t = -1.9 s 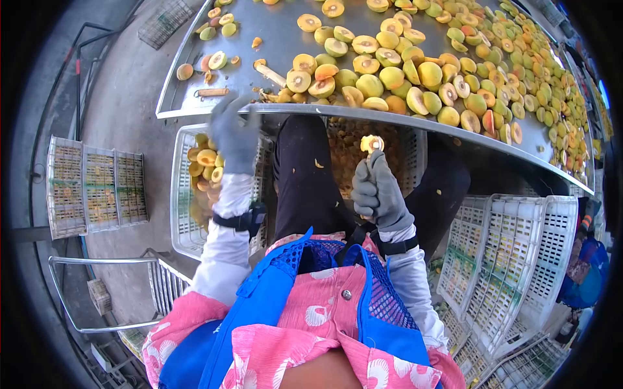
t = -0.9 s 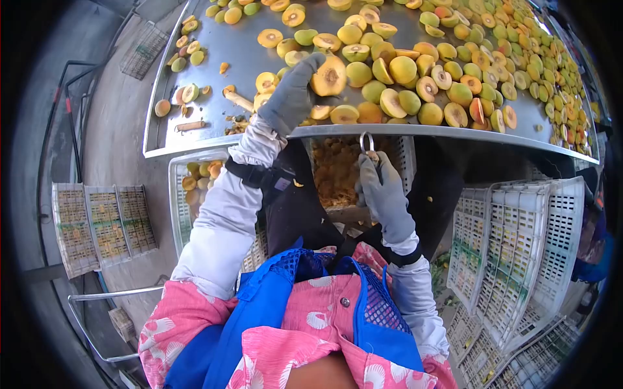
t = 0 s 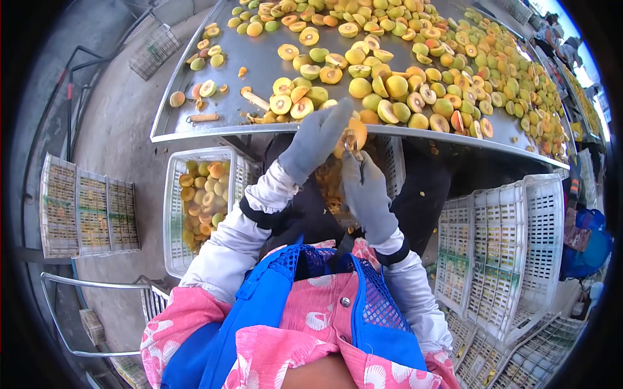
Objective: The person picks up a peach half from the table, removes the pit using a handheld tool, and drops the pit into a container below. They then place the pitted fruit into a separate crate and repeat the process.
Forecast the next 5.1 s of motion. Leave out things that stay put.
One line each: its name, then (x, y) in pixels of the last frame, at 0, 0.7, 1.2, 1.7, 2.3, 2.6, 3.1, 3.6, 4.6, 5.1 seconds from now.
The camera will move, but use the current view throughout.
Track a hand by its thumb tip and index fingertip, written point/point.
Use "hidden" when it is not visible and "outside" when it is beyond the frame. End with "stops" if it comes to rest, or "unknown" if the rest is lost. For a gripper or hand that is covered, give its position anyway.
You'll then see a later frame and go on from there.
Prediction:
metal loop pitting tool: (351, 148) (346, 149) (351, 154) (366, 150) (352, 108) (358, 118) (360, 143) (363, 133) (327, 175) (332, 169)
peach half: (351, 135) (350, 141) (273, 161) hidden hidden hidden hidden hidden hidden hidden
peach half: (331, 74) (331, 74) (331, 74) (332, 67) (347, 90) (350, 107) (351, 112) (368, 119) (340, 158) (203, 193)
left hand: (345, 116)/(349, 116) (348, 121)/(351, 130) (262, 148)/(268, 144) (325, 69)/(321, 54) (349, 91)/(351, 82) (362, 113)/(365, 91) (353, 93)/(370, 99) (357, 87)/(382, 98) (344, 135)/(354, 149) (206, 187)/(198, 186)
right hand: (345, 158)/(345, 166) (351, 150)/(337, 181) (362, 157)/(352, 181) (373, 155)/(359, 172) (346, 116)/(340, 125) (348, 131)/(343, 135) (346, 139)/(338, 143) (357, 141)/(347, 154) (339, 167)/(330, 192) (342, 166)/(327, 192)

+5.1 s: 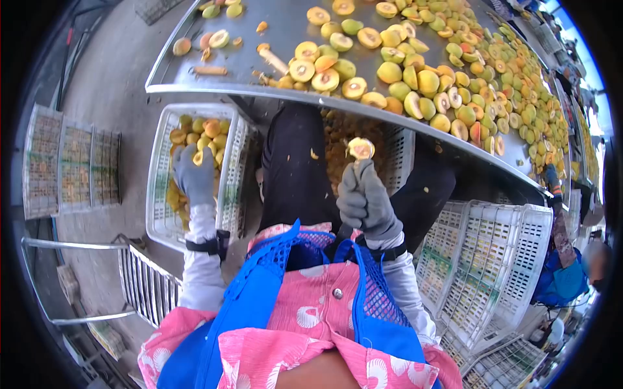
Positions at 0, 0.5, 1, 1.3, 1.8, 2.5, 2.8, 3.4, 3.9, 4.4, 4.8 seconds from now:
metal loop pitting tool: (359, 159) (383, 137) (397, 119) (400, 110) (391, 149) (375, 155) (383, 137) (386, 141) (400, 124) (395, 130) (400, 126)
peach half: (369, 38) (369, 38) (378, 53) (397, 95) (398, 127) hidden hidden hidden hidden hidden hidden
peach half: (392, 54) (392, 54) (392, 54) (392, 54) (392, 54) (392, 54) (392, 54) (390, 43) (391, 110) (382, 115) (389, 108)
peach pit: (361, 149) (376, 128) hidden hidden hidden hidden hidden hidden hidden hidden hidden
peach pit: hidden hidden hidden hidden hidden (375, 147) (383, 130) (382, 128) hidden hidden hidden
left hand: (203, 150)/(194, 148) (353, 37)/(352, 27) (385, 53)/(378, 43) (395, 73)/(401, 75) (394, 100)/(407, 105) (225, 127)/(221, 125) (363, 47)/(360, 43) (392, 34)/(391, 36) (400, 95)/(395, 79) (376, 104)/(384, 74) (374, 77)/(384, 75)
right hand: (371, 157)/(350, 182) (379, 142)/(389, 148) (389, 130)/(385, 133) (389, 122)/(386, 122) (380, 148)/(372, 158) (378, 155)/(365, 175) (377, 139)/(369, 152) (385, 153)/(395, 154) (389, 139)/(393, 145) (377, 145)/(378, 146) (375, 147)/(388, 143)

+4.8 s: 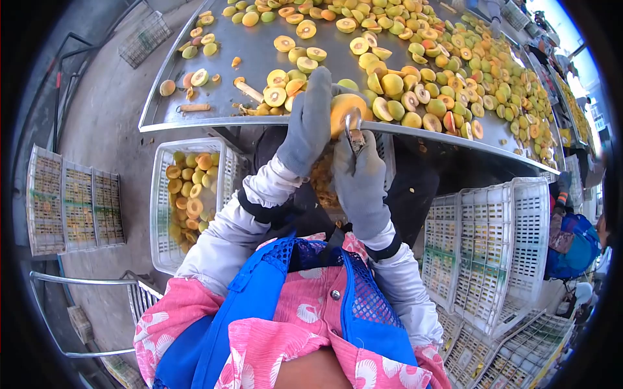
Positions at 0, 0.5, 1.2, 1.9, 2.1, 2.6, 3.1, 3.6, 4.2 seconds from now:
metal loop pitting tool: (354, 126) (353, 127) (346, 143) (354, 139) (349, 147) (351, 167) (360, 151) (393, 125) (372, 136)
peach half: (347, 114) (344, 113) (342, 118) (357, 130) (352, 136) (207, 165) hidden hidden hidden
peach half: (392, 85) (392, 85) (392, 85) (392, 85) (392, 85) (392, 85) (392, 85) (379, 85) (376, 122)
left hand: (323, 88)/(336, 86) (309, 79)/(353, 95) (339, 96)/(354, 97) (358, 99)/(376, 123) (351, 114)/(371, 126) (217, 156)/(208, 158) (397, 95)/(394, 76) (380, 80)/(374, 71) (365, 93)/(374, 110)
right hand: (336, 149)/(347, 143) (330, 149)/(343, 141) (331, 148)/(325, 158) (352, 144)/(342, 174) (348, 148)/(339, 177) (347, 173)/(342, 188) (360, 160)/(370, 165) (386, 135)/(383, 139) (364, 147)/(369, 148)

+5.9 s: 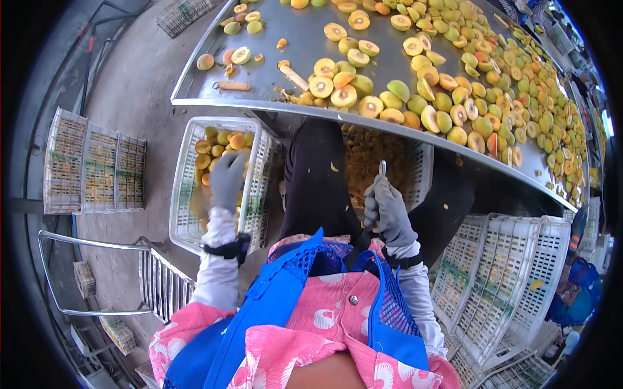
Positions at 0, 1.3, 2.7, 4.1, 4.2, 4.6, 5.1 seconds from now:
metal loop pitting tool: (382, 171) (383, 145) (392, 156) (393, 177) (385, 169) (378, 139) (399, 178)
peach half: (325, 69) (376, 130) (397, 145) (251, 137) (228, 136) hidden hidden
peach half: (321, 87) (321, 87) (321, 87) (321, 87) (321, 87) (329, 86) (346, 124)
peach pit: hidden hidden hidden (393, 168) (384, 162) (379, 133) (404, 171)
left hand: (243, 154)/(247, 150) (364, 101)/(389, 104) (386, 116)/(410, 123) (266, 125)/(270, 123) (250, 128)/(242, 120) (325, 90)/(324, 72) (341, 115)/(349, 102)
right hand: (381, 176)/(371, 192) (372, 155)/(369, 157) (381, 168)/(385, 162) (401, 174)/(384, 199) (391, 169)/(377, 193) (379, 142)/(371, 158) (394, 182)/(399, 185)

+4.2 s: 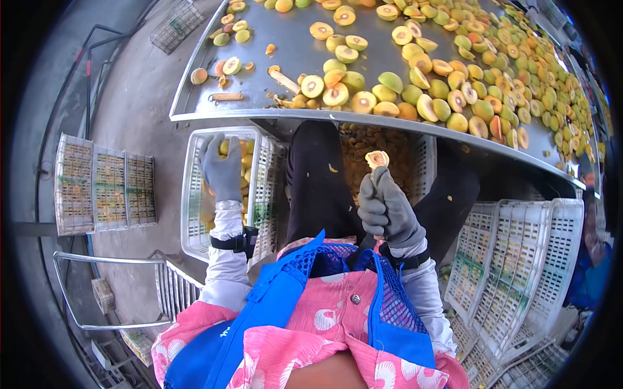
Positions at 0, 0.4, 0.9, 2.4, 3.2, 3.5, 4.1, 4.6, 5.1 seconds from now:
metal loop pitting tool: (378, 166) (372, 134) (399, 172) (441, 168) (429, 173) (425, 167) (427, 171) (421, 171) (412, 168)
peach half: (312, 87) (319, 86) (334, 124) (453, 157) (449, 164) (432, 158) (430, 158) (426, 161) (349, 150)
peach pit: (377, 159) (373, 128) (404, 165) hidden hidden hidden hidden hidden hidden
left hand: (244, 138)/(236, 130) (316, 91)/(314, 73) (328, 115)/(336, 101) (450, 125)/(466, 143) (454, 137)/(460, 159) (439, 134)/(443, 147) (434, 131)/(435, 148) (430, 134)/(434, 153) (343, 129)/(352, 131)
right hand: (385, 165)/(372, 191) (373, 137)/(367, 155) (393, 177)/(401, 180) (433, 176)/(426, 173) (424, 175)/(410, 193) (415, 171)/(404, 193) (424, 168)/(411, 191) (419, 170)/(405, 195) (417, 171)/(399, 196)

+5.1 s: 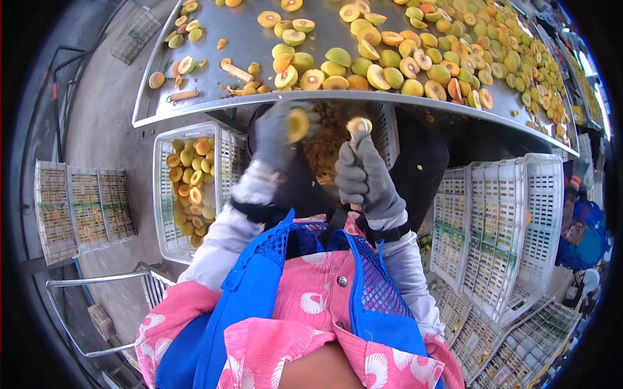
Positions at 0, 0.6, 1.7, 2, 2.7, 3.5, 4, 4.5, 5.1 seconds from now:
metal loop pitting tool: (360, 131) (362, 129) (339, 121) (340, 115) (347, 131) (377, 121) (383, 107) (388, 107) (371, 110)
peach half: (282, 63) hidden (340, 101) (346, 107) (207, 127) hidden hidden hidden hidden
peach half: (334, 69) (334, 69) (334, 69) (334, 69) (334, 69) (346, 58) (380, 93) (375, 84) (367, 94)
left hand: (288, 104)/(299, 107) (295, 53)/(275, 46) (320, 73)/(349, 81) (333, 78)/(357, 95) (219, 116)/(214, 113) (350, 50)/(342, 45) (372, 72)/(392, 77) (371, 78)/(373, 64) (349, 72)/(373, 70)
right hand: (367, 134)/(351, 161) (358, 133)/(351, 151) (330, 124)/(322, 133) (338, 121)/(329, 153) (351, 136)/(340, 157) (371, 128)/(363, 143) (376, 118)/(369, 126) (380, 105)/(369, 111) (358, 124)/(367, 126)

